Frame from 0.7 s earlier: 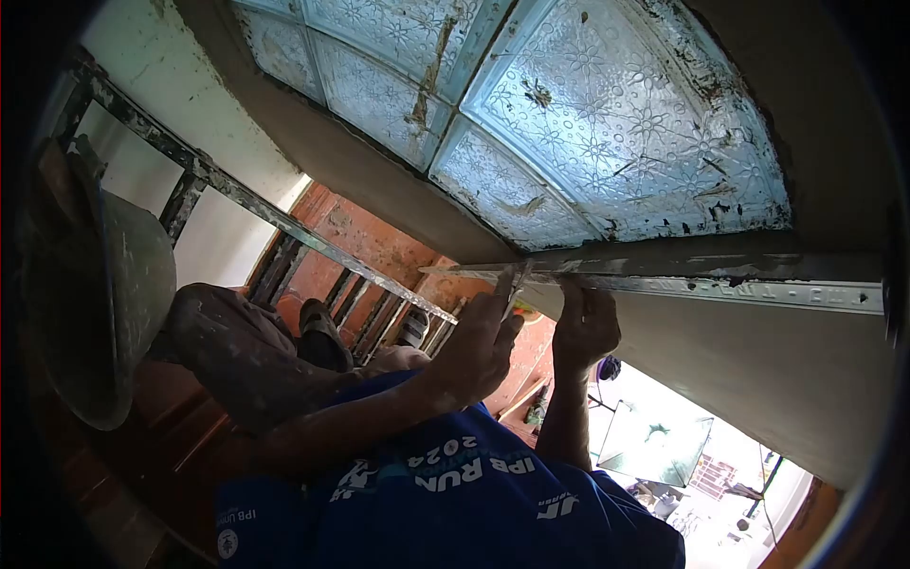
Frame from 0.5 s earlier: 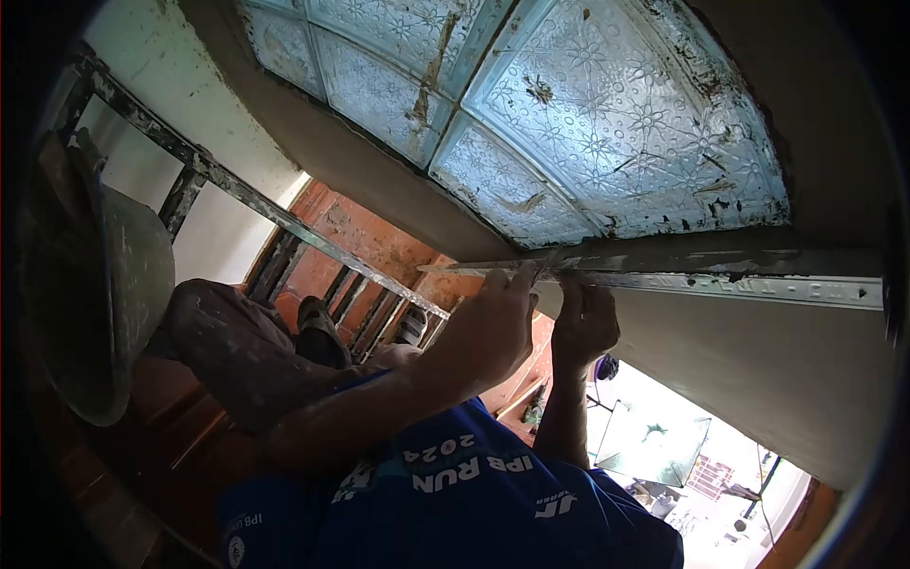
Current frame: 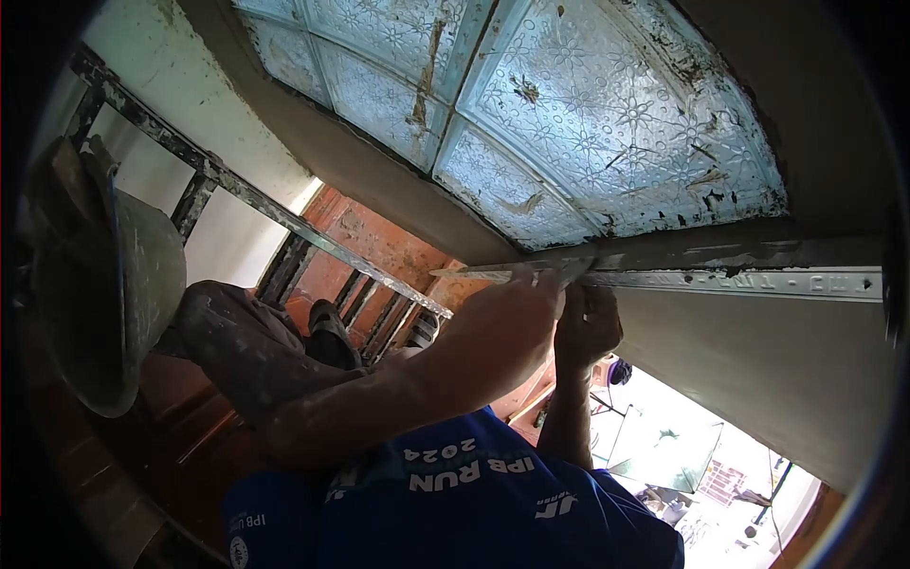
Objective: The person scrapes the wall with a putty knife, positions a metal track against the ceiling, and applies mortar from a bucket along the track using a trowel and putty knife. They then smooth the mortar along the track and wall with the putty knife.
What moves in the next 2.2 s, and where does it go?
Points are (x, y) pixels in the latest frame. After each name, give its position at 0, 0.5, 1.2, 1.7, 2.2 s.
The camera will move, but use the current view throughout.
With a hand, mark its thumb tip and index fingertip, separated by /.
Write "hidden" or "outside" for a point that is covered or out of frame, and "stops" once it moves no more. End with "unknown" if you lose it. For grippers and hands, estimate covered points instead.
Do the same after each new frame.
putty knife: (572, 270) (590, 261) (498, 307) (507, 294) (509, 294)
long metal track: (654, 279) (657, 277) (649, 270) (688, 262) (704, 270)
left hand: (535, 323)/(541, 284) (561, 317)/(560, 286) (503, 268)/(513, 279) (507, 264)/(518, 264) (510, 261)/(520, 263)
right hand: (573, 278)/(578, 282) (572, 282)/(578, 287) (568, 279)/(576, 278) (796, 336)/(814, 333) unknown

